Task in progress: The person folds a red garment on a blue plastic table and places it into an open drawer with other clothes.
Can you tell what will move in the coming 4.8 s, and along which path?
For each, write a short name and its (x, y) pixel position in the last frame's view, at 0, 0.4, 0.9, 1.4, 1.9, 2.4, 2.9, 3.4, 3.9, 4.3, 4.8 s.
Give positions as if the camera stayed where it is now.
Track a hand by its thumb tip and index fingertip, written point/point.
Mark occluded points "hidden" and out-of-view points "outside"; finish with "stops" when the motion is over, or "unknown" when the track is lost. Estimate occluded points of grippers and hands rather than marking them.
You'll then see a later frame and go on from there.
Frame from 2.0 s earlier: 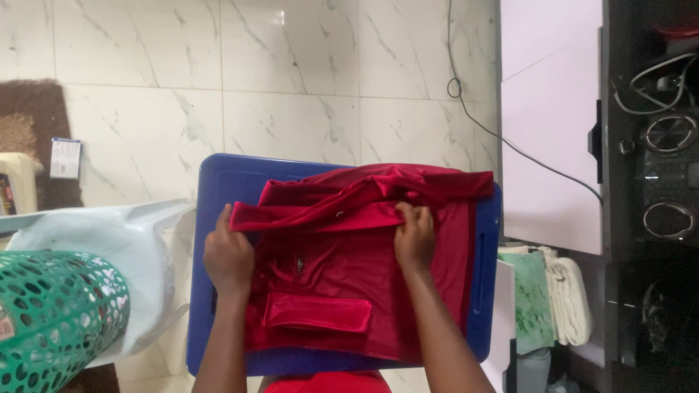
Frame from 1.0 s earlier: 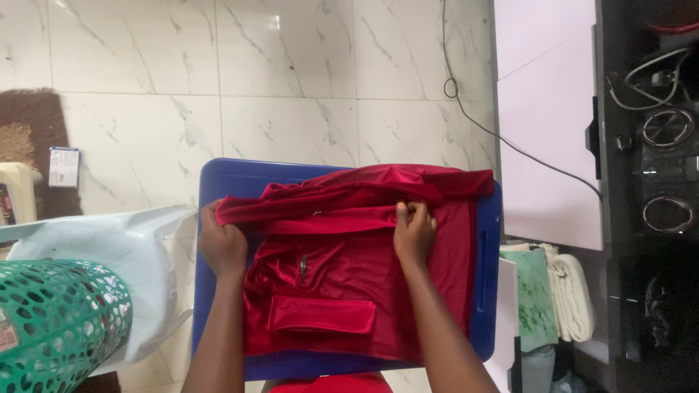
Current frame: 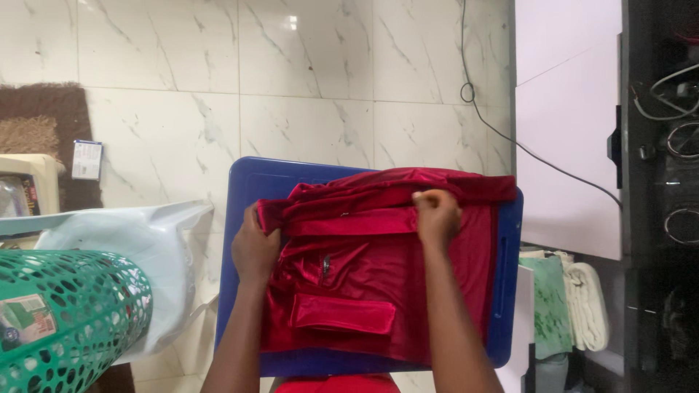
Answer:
red velvet garment: (380, 265) (381, 267) (376, 271) (377, 271) (381, 264) (382, 268) (387, 269) (392, 270) (394, 270) (391, 270) (382, 265)
left hand: (276, 223)/(260, 203) (276, 222)/(261, 207) (277, 225)/(263, 209) (279, 230)/(261, 210) (273, 224)/(266, 210) (269, 222)/(260, 205) (274, 233)/(259, 206) (273, 230)/(262, 204) (295, 240)/(304, 223) (303, 235)/(302, 220) (359, 239)/(353, 212)
right hand: (416, 198)/(425, 200) (343, 213)/(345, 222) (354, 215)/(353, 215) (411, 147)/(440, 127) (364, 204)/(361, 191) (440, 203)/(449, 201) (453, 190)/(469, 188) (522, 178)/(530, 167) (568, 215)/(565, 204) (542, 223)/(539, 215) (437, 234)/(433, 229)

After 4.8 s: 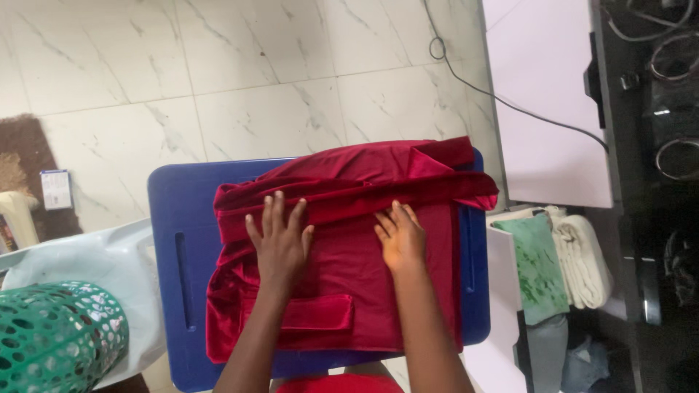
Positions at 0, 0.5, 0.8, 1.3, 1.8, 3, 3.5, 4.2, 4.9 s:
left hand: (307, 227)/(296, 200) (308, 224)/(295, 194) (309, 226)/(297, 194) (309, 227)/(297, 195) (309, 227)/(299, 194) (307, 230)/(296, 197) (312, 210)/(327, 199) (207, 215)/(241, 212) (227, 213)/(221, 207)
right hand: (398, 207)/(398, 202) (443, 186)/(429, 186) (456, 186)/(448, 190) (500, 187)/(479, 179) (543, 175)/(572, 159) (565, 181)/(565, 173) (387, 213)/(415, 171) (218, 243)/(227, 226) (393, 194)/(397, 194)

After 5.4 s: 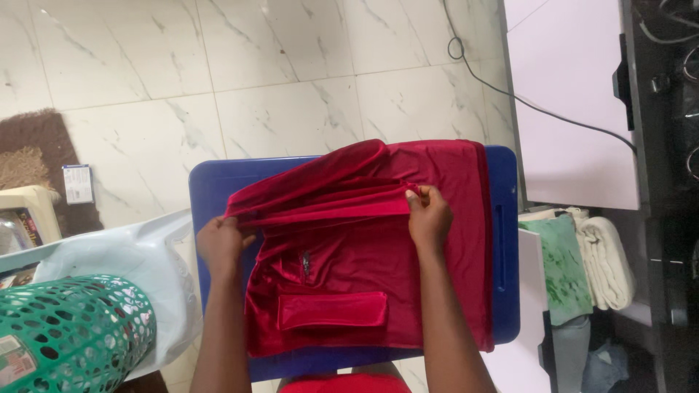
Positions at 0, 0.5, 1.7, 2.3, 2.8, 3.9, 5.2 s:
red velvet garment: (367, 247) (366, 248) (365, 246) (363, 251) (373, 251) (406, 248) (364, 245)
left hand: (229, 215)/(235, 212) (201, 204)/(216, 199) (137, 236)/(133, 229) (167, 230)/(166, 215) (298, 227)/(285, 210) (341, 230)/(315, 187) (277, 213)/(267, 217)
right hand: (409, 190)/(416, 190) (405, 194)/(413, 193) (406, 190)/(412, 189) (350, 224)/(368, 193) (295, 231)/(295, 204) (345, 264)/(313, 212) (440, 195)/(437, 191)

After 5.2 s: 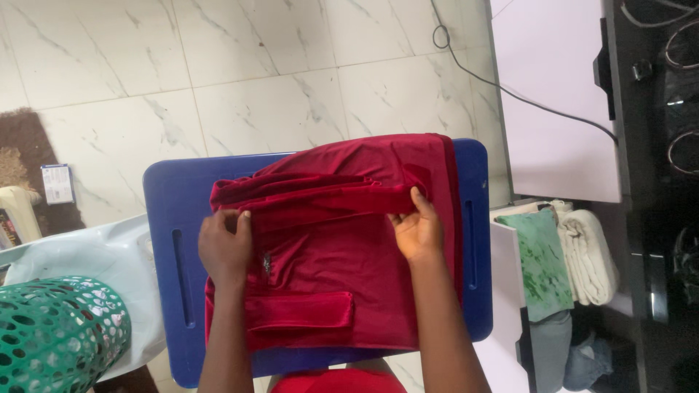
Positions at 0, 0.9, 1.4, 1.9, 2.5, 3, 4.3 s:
red velvet garment: (336, 245) (339, 247) (335, 247) (328, 248) (334, 246) (327, 244) (322, 245)
left hand: (245, 213)/(237, 217) (234, 217)/(228, 219) (236, 217)/(230, 219) (259, 233)/(254, 226) (250, 233)/(251, 225) (251, 228)/(249, 220) (299, 216)/(278, 183)
right hand: (416, 193)/(414, 189) (453, 185)/(450, 184) (415, 197)/(427, 195) (458, 184)/(462, 179) (396, 198)/(408, 196) (326, 219)/(339, 203) (316, 216)/(332, 179)

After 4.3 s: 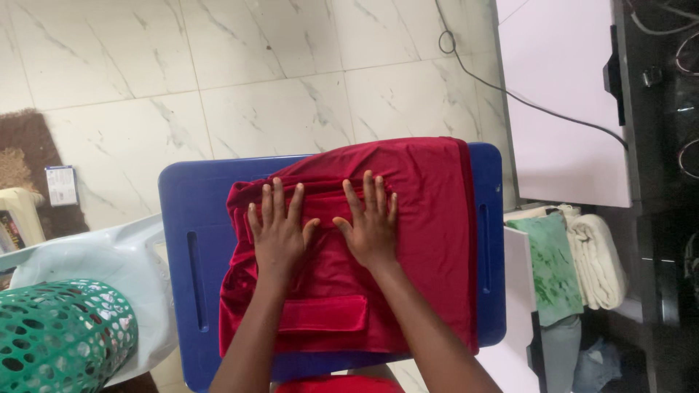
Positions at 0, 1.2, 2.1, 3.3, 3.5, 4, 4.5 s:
red velvet garment: (341, 247) (351, 253) (357, 223) (349, 227) (348, 229) (356, 230) (346, 236)
left hand: (317, 218)/(296, 185) (292, 339)/(310, 312) (252, 290)/(253, 255) (238, 264)/(237, 260) (237, 262)/(235, 261) (243, 257)/(238, 253) (228, 261)/(215, 262)
right hand: (333, 218)/(350, 181) (456, 343)/(452, 338) (475, 263)/(477, 250) (464, 254)/(472, 251) (453, 260)/(461, 254) (471, 246)/(470, 243) (409, 283)/(414, 261)

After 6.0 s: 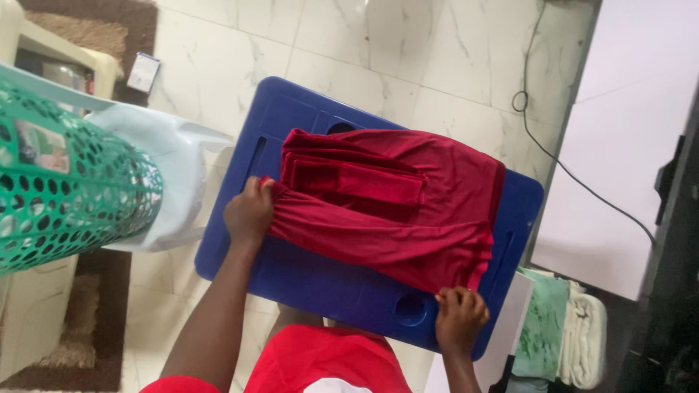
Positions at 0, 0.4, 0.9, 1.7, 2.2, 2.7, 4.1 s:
red velvet garment: (384, 207) (385, 203) (391, 202) (397, 211) (402, 204) (398, 205) (391, 211)
left hand: (269, 179)/(259, 185) (282, 190)/(267, 176) (323, 221)/(317, 198) (294, 204)/(268, 185) (322, 231)/(322, 191) (303, 242)/(307, 220) (322, 194)/(323, 168)
right hand: (436, 295)/(444, 289) (453, 290)/(464, 290) (486, 283)/(488, 280) (461, 284)/(480, 284) (427, 257)/(444, 228) (467, 317)/(467, 311) (454, 235)/(482, 212)

